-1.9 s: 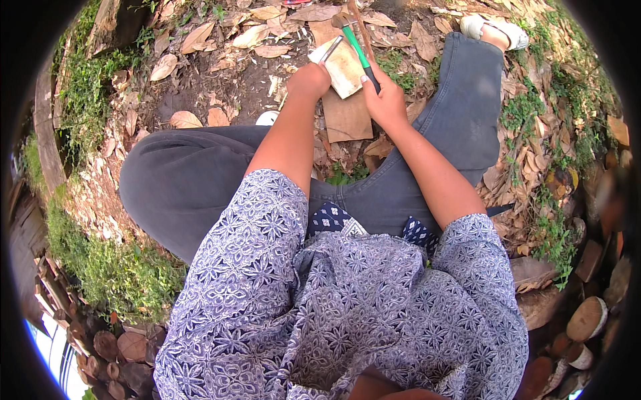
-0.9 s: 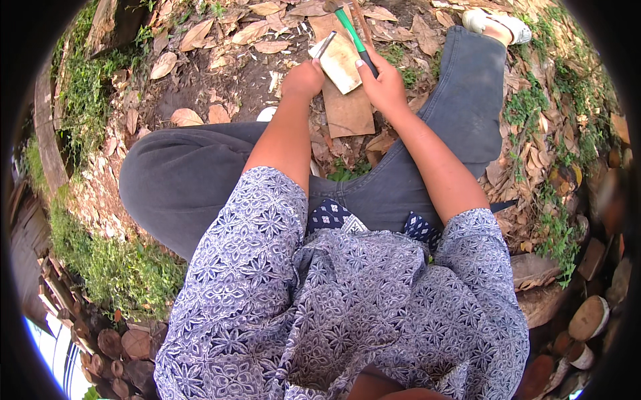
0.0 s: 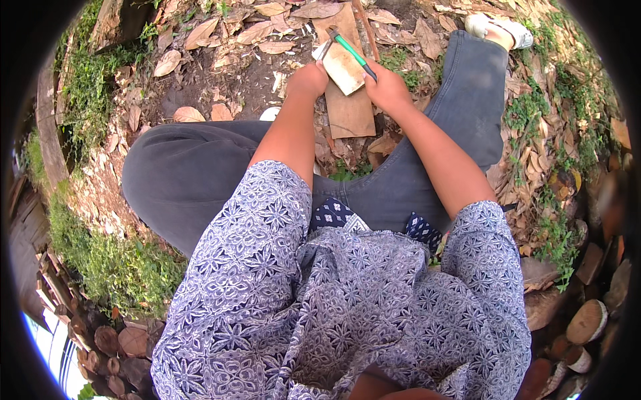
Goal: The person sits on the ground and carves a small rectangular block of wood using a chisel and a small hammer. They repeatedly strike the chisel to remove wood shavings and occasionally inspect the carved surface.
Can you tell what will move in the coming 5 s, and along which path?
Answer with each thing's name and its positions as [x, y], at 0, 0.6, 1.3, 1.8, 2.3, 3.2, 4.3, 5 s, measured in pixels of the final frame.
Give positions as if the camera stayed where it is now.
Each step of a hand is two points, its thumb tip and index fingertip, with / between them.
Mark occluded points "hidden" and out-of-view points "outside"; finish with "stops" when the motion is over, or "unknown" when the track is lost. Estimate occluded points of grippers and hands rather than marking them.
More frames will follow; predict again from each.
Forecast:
small rectangular wood block: [342, 67] [342, 67] [342, 67] [342, 67] [342, 67] [385, 25] [469, 60] [494, 94]
blue-handled chisel: [322, 57] [323, 58] [327, 58] [328, 56] [321, 49] [353, 7] outside [483, 16]
green and black handled hammer: [356, 57] [354, 57] [372, 45] [365, 44] [373, 47] [429, 53] [509, 61] [520, 64]
left hand: [320, 62]/[316, 72] [320, 62]/[316, 72] [325, 61]/[318, 73] [327, 61]/[322, 74] [323, 54]/[315, 65] [372, 34]/[354, 20] [454, 17]/[445, 1] [492, 57]/[480, 36]
right hand: [362, 75]/[362, 61] [363, 72]/[361, 59] [370, 62]/[374, 47] [370, 66]/[368, 48] [380, 68]/[378, 56] [426, 49]/[416, 49] [499, 62]/[494, 43] [505, 72]/[511, 50]

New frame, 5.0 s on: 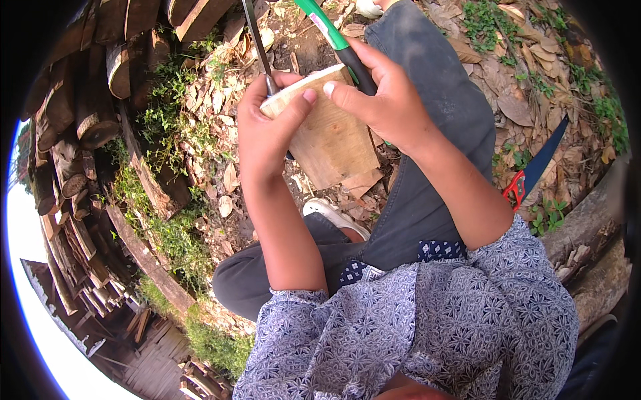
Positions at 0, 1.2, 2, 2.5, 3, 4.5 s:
small rectangular wood block: [327, 128] [321, 129] [296, 122] [317, 137] stops
blue-handled chisel: [269, 80] [257, 83] [232, 93] [305, 159] [296, 145] [312, 133]
green and black handled hammer: [342, 48] [349, 59] [339, 70] [347, 83] [340, 104] [307, 123]
left hand: [311, 92]/[299, 81] [281, 86]/[284, 79] [254, 92]/[259, 89] [295, 145]/[301, 145] [291, 143]/[295, 138] [317, 142]/[316, 137]
right hand: [328, 87]/[330, 43] [339, 80]/[334, 73] [335, 97]/[327, 65] [340, 96]/[342, 95] [333, 114]/[337, 113] [322, 135]/[315, 120]

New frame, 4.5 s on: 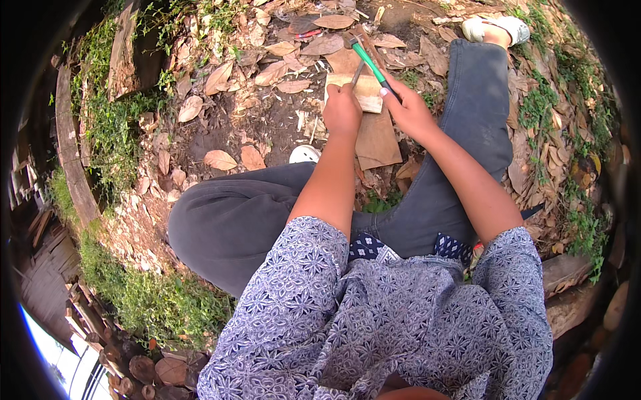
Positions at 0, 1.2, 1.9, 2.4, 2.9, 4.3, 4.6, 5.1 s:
green and black handled hammer: [376, 71] [382, 68] [411, 86] [410, 85] [407, 86] [382, 77] [383, 59] [399, 64]
left hand: [353, 93]/[353, 88] [350, 96]/[350, 89] [345, 90]/[341, 87] [349, 89]/[345, 87] [350, 85]/[344, 86] [355, 85]/[350, 83] [356, 85]/[350, 84] [353, 80]/[346, 79]
right hand: [386, 91]/[383, 74] [387, 95]/[384, 76] [411, 97]/[411, 82] [409, 97]/[409, 83] [408, 97]/[407, 83] [390, 79]/[384, 60] [392, 76]/[386, 59] [406, 84]/[403, 67]

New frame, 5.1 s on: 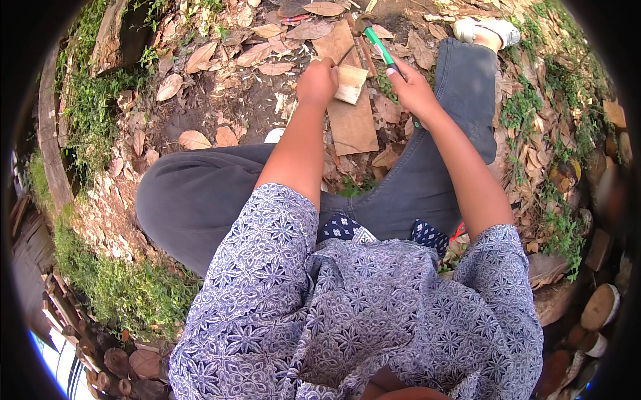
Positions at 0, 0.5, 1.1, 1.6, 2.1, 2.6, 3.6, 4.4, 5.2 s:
small rectangular wood block: [343, 81] [334, 80] [406, 51] [462, 88] [462, 88] [397, 72] [346, 63] stops
blue-handled chisel: [340, 63] [335, 44] [326, 10] [318, 4] [314, 64] [347, 80] [300, 87] [300, 57] [340, 59]
green and black handled hammer: [384, 53] [396, 80] [406, 74] [405, 79] [390, 79] stops
left hand: [335, 66]/[328, 65] [318, 72]/[297, 78] [364, 20]/[343, 18] [351, 13]/[338, 22] [339, 81]/[322, 73] [348, 97]/[337, 84] [323, 87]/[309, 91] [317, 75]/[302, 66] [339, 86]/[330, 63]
right hand: [388, 72]/[387, 56] [389, 88]/[385, 89] [399, 73]/[393, 83] [396, 78]/[390, 90] [381, 81]/[376, 89] [389, 80]/[385, 90] [383, 83]/[379, 92] [383, 84]/[380, 93] [385, 84]/[384, 94]

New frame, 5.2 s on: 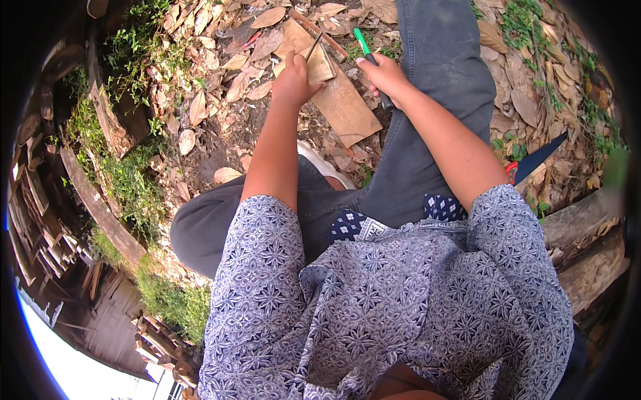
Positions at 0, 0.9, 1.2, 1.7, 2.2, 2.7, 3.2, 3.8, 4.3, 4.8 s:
blue-handled chisel: [309, 56] [329, 73] [331, 73] stops
green and black handled hammer: [367, 53] [369, 55] [369, 54] [338, 62] [368, 71] [357, 61] [355, 57] [349, 56] [356, 54] [358, 55]
left hand: [322, 80]/[301, 64] [330, 80]/[328, 86] [333, 80]/[330, 85] [334, 80]/[331, 84] [331, 86]/[330, 83] [336, 80]/[334, 83] [334, 79]/[332, 83] [335, 82]/[333, 83] [333, 80]/[333, 81] [333, 77]/[332, 80]
right hand: [358, 60]/[364, 70] [362, 63]/[367, 72] [363, 64]/[366, 67] [350, 82]/[348, 64] [378, 82]/[385, 80] [367, 76]/[375, 80] [359, 73]/[366, 75] [358, 75]/[369, 79] [364, 68]/[371, 77] [365, 68]/[371, 77]

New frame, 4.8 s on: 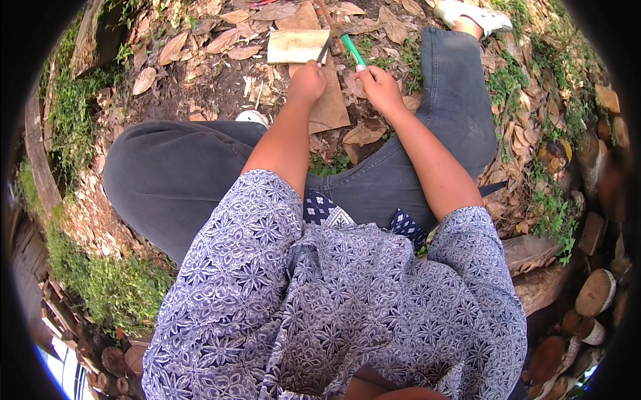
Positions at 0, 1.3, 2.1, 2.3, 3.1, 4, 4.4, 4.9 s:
green and black handled hammer: [356, 55] [357, 60] [370, 49] [371, 49] [367, 51] [351, 46] [357, 45] [354, 62]
right hand: [358, 68]/[356, 78] [356, 77]/[362, 84] [371, 61]/[363, 75] [371, 61]/[363, 75] [367, 61]/[359, 76] [352, 63]/[354, 72] [355, 61]/[358, 71] [357, 69]/[362, 80]

